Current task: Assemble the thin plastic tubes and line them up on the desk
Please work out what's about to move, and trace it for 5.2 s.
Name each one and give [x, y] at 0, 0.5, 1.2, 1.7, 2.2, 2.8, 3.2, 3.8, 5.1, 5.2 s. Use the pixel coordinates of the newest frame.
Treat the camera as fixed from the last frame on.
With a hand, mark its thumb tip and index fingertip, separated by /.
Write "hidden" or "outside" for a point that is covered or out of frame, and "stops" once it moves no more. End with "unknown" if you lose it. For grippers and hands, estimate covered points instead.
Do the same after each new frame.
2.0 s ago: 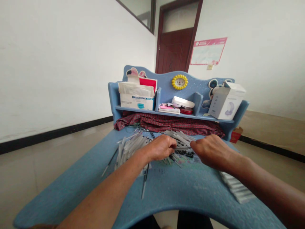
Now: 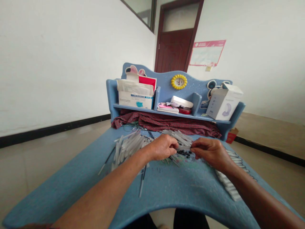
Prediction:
translucent plastic pen tube: [180, 149] [181, 151] [182, 152] [182, 156] [183, 156] [182, 156] [183, 156] stops
left hand: [173, 152]/[177, 153] [173, 154]/[176, 156] [173, 155]/[177, 158] [175, 161]/[178, 162] [175, 161]/[178, 162] [175, 161]/[177, 162] [175, 160]/[177, 161] [175, 159]/[178, 160] [176, 157]/[178, 159] [175, 156]/[178, 158]
right hand: [191, 149]/[191, 151] [192, 151]/[191, 152] [193, 153]/[190, 154] [191, 158]/[191, 159] [192, 158]/[193, 164] [191, 157]/[192, 161] [190, 152]/[196, 166] [191, 158]/[191, 157] [189, 155]/[193, 160] [189, 155]/[193, 161]

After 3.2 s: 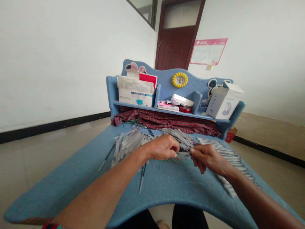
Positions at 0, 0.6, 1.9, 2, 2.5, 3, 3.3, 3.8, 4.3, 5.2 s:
translucent plastic pen tube: [183, 153] [183, 153] [183, 152] [184, 151] [182, 141] [181, 139] [186, 142] [186, 142] [187, 140] [189, 144]
left hand: [174, 157]/[177, 158] [175, 157]/[178, 158] [175, 155]/[178, 157] [175, 154]/[178, 156] [174, 144]/[176, 146] [168, 149]/[168, 147] [150, 146]/[154, 148] [154, 146]/[156, 148] [169, 150]/[170, 152] [178, 160]/[179, 161]
right hand: [190, 150]/[195, 163] [191, 155]/[191, 155] [189, 153]/[193, 158] [189, 153]/[193, 158] [187, 139]/[189, 149] [183, 136]/[182, 143] [191, 136]/[190, 142] [190, 137]/[190, 142] [193, 136]/[193, 140] [190, 140]/[192, 144]

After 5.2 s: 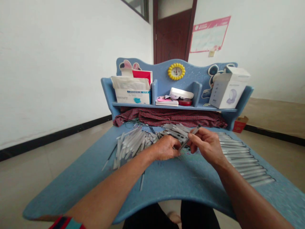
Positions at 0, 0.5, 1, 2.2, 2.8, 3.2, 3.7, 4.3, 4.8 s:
translucent plastic pen tube: [188, 139] [183, 145] [183, 146] [200, 147] [263, 182] [261, 181] stops
left hand: [178, 155]/[180, 156] [179, 164]/[178, 163] [178, 164]/[180, 164] [181, 165]/[178, 163] [186, 163]/[185, 163] [181, 154]/[180, 154] [157, 138]/[159, 140] [155, 148]/[160, 151] [156, 149]/[160, 152]
right hand: [188, 135]/[190, 139] [184, 147]/[182, 150] [182, 147]/[183, 150] [195, 155]/[188, 154] [253, 163]/[245, 164] [254, 167]/[244, 167] [217, 164]/[212, 163] [176, 154]/[173, 154] [188, 139]/[188, 140]

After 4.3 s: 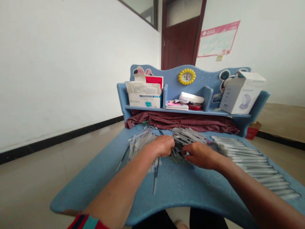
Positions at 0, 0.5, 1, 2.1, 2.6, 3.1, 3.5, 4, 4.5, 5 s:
translucent plastic pen tube: hidden hidden hidden [191, 128] [205, 123] [207, 122] [207, 125] [202, 127] [190, 128] [183, 128]
thin black ink refill: hidden hidden hidden [174, 126] [179, 122] [182, 123] [183, 122] [187, 127] hidden hidden
left hand: [166, 151]/[171, 153] [168, 151]/[171, 155] [169, 151]/[173, 154] [178, 126]/[175, 124] [176, 121]/[173, 120] [181, 123]/[178, 122] [186, 124]/[182, 123] [193, 130]/[192, 128] [184, 123]/[184, 122] [189, 129]/[189, 129]
right hand: [188, 157]/[185, 157] [200, 143]/[199, 144] [197, 144]/[198, 144] [188, 139]/[191, 141] [197, 127]/[197, 128] [198, 126]/[197, 126] [201, 125]/[198, 126] [195, 129]/[191, 134] [186, 132]/[184, 142] [184, 140]/[185, 144]

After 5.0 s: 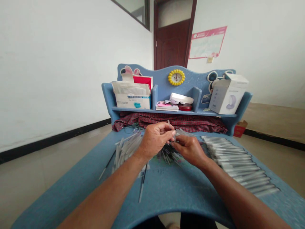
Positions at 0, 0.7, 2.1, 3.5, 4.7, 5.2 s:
translucent plastic pen tube: [171, 131] [181, 133] [168, 137] [171, 141] [171, 142] [169, 139]
left hand: [176, 133]/[176, 133] [172, 150]/[171, 152] [169, 135]/[166, 133] [170, 137]/[168, 134] [171, 135]/[168, 136] [168, 133]/[166, 133]
right hand: [172, 144]/[174, 147] [178, 139]/[181, 144] [173, 149]/[178, 153] [174, 151]/[179, 156] [173, 151]/[179, 155] [172, 148]/[172, 147]

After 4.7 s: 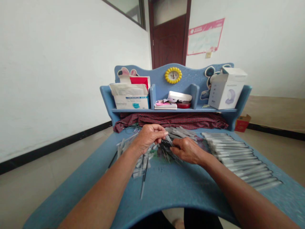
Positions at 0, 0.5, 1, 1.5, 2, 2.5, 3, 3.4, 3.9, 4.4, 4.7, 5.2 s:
translucent plastic pen tube: [169, 140] [167, 137] [168, 137] [170, 137] [170, 137] [169, 136] [170, 137] [170, 136] [170, 137] [170, 137] [170, 138] [173, 135]
right hand: [173, 148]/[178, 153] [171, 146]/[171, 145] [170, 142]/[171, 146] [168, 142]/[173, 142] [169, 141]/[172, 142] [170, 138]/[171, 143] [169, 140]/[171, 142] [170, 138]/[171, 143] [169, 140]/[171, 143] [169, 140]/[172, 147] [168, 141]/[172, 148] [171, 138]/[175, 142]

